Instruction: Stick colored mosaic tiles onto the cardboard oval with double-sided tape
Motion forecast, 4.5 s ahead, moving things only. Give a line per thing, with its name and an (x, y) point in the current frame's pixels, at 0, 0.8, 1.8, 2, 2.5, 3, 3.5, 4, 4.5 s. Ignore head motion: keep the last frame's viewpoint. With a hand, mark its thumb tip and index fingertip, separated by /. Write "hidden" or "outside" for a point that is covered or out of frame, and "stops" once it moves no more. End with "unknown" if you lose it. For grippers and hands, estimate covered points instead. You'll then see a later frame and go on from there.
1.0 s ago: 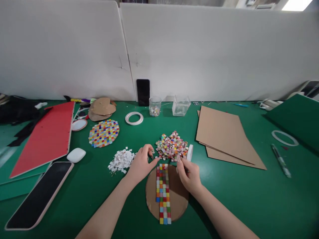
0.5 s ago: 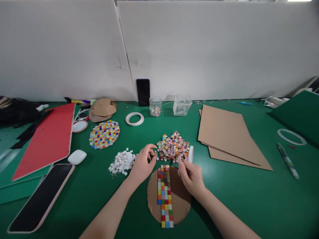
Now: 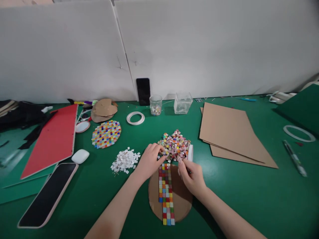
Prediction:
white double-sided tape roll: (190, 154) (190, 155) (187, 159) (188, 159) (189, 160) (189, 164) (189, 164) (186, 164) (189, 166)
left hand: (165, 155)/(165, 153) (160, 148)/(165, 149) (176, 162)/(178, 160) (176, 165)/(179, 163) (177, 165)/(180, 165) (169, 169)/(175, 156) (171, 169)/(173, 156) (177, 174)/(186, 162) (176, 174)/(186, 162)
right hand: (179, 162)/(183, 175) (178, 162)/(183, 176) (171, 174)/(174, 181) (172, 174)/(175, 180) (174, 174)/(176, 179) (173, 171)/(171, 178) (176, 171)/(174, 180) (175, 170)/(176, 182) (176, 166)/(174, 177)

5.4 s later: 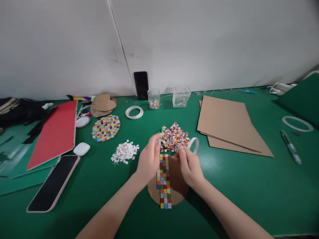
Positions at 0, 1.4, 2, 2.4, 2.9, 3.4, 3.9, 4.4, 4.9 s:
white double-sided tape roll: (192, 147) (200, 140) (199, 139) (200, 140) (196, 143) (200, 144) (196, 141) (198, 142) (182, 147)
small mosaic tile: hidden hidden (156, 130) (159, 129) (180, 141) hidden hidden hidden hidden
left hand: (158, 144)/(162, 135) (161, 138)/(158, 134) (158, 132)/(159, 130) (158, 128)/(163, 128) (181, 146)/(191, 139) (184, 140)/(189, 139) (181, 140)/(187, 135) (169, 146)/(173, 143) (169, 152)/(170, 142)
right hand: (180, 149)/(177, 159) (187, 141)/(187, 152) (187, 141)/(186, 151) (188, 141)/(187, 152) (182, 144)/(179, 150) (185, 144)/(180, 146) (192, 142)/(187, 154) (177, 143)/(179, 135) (175, 153)/(172, 163)

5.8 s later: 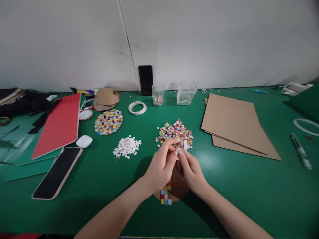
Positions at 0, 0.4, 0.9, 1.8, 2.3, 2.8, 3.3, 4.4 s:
white double-sided tape roll: (185, 146) (186, 148) (190, 150) (190, 149) (191, 152) (191, 151) (192, 155) (192, 155)
left hand: (176, 152)/(179, 143) (178, 157)/(185, 147) (181, 159)/(188, 148) (179, 158)/(184, 145) (178, 158)/(183, 147) (178, 157)/(182, 145) (177, 158)/(182, 146) (175, 156)/(180, 146)
right hand: (178, 152)/(175, 161) (181, 150)/(179, 160) (183, 152)/(176, 158) (183, 151)/(175, 157) (181, 155)/(177, 165) (183, 154)/(176, 162) (180, 157)/(178, 167) (178, 158)/(176, 168)

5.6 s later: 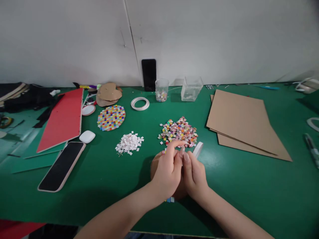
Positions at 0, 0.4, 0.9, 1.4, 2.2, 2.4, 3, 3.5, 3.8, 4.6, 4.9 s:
left hand: (180, 152)/(184, 145) (183, 154)/(188, 145) (180, 156)/(183, 143) (179, 155)/(183, 145) (180, 154)/(183, 143) (177, 154)/(181, 143) (177, 151)/(181, 141) (177, 152)/(181, 143) (174, 147)/(179, 142) (179, 155)/(180, 160) (179, 155)/(179, 161)

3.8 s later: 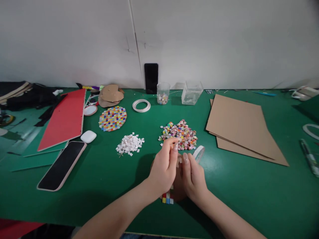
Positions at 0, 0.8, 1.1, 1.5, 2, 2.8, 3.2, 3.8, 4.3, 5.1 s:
white double-sided tape roll: (198, 155) (200, 151) (202, 151) (202, 151) (198, 149) (197, 149) (202, 148) (202, 149) (193, 145) (188, 149)
left hand: (174, 149)/(179, 144) (179, 156)/(180, 161) (179, 156)/(179, 162) (178, 157)/(178, 164) (180, 157)/(178, 164) (183, 163)/(184, 169) (182, 158)/(184, 166) (180, 155)/(180, 163) (182, 160)/(184, 165) (181, 158)/(180, 162)
right hand: (183, 158)/(181, 168) (185, 155)/(184, 165) (184, 155)/(184, 166) (184, 155)/(187, 168) (183, 156)/(189, 169) (186, 156)/(189, 171) (188, 156)/(190, 169) (184, 157)/(183, 166) (188, 153)/(188, 168) (184, 151)/(185, 167)

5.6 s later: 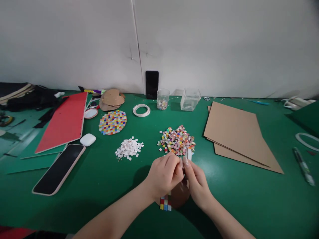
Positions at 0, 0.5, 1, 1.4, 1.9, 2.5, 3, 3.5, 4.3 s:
white double-sided tape roll: (189, 156) (187, 156) (191, 159) (193, 158) (198, 157) (200, 158) (201, 158) (204, 159) (200, 155)
right hand: (183, 160)/(182, 175) (182, 162)/(181, 176) (184, 162)/(180, 176) (187, 162)/(185, 177) (185, 162)/(185, 178) (180, 163)/(178, 172) (181, 164)/(176, 166) (185, 166)/(178, 168) (185, 163)/(186, 175)

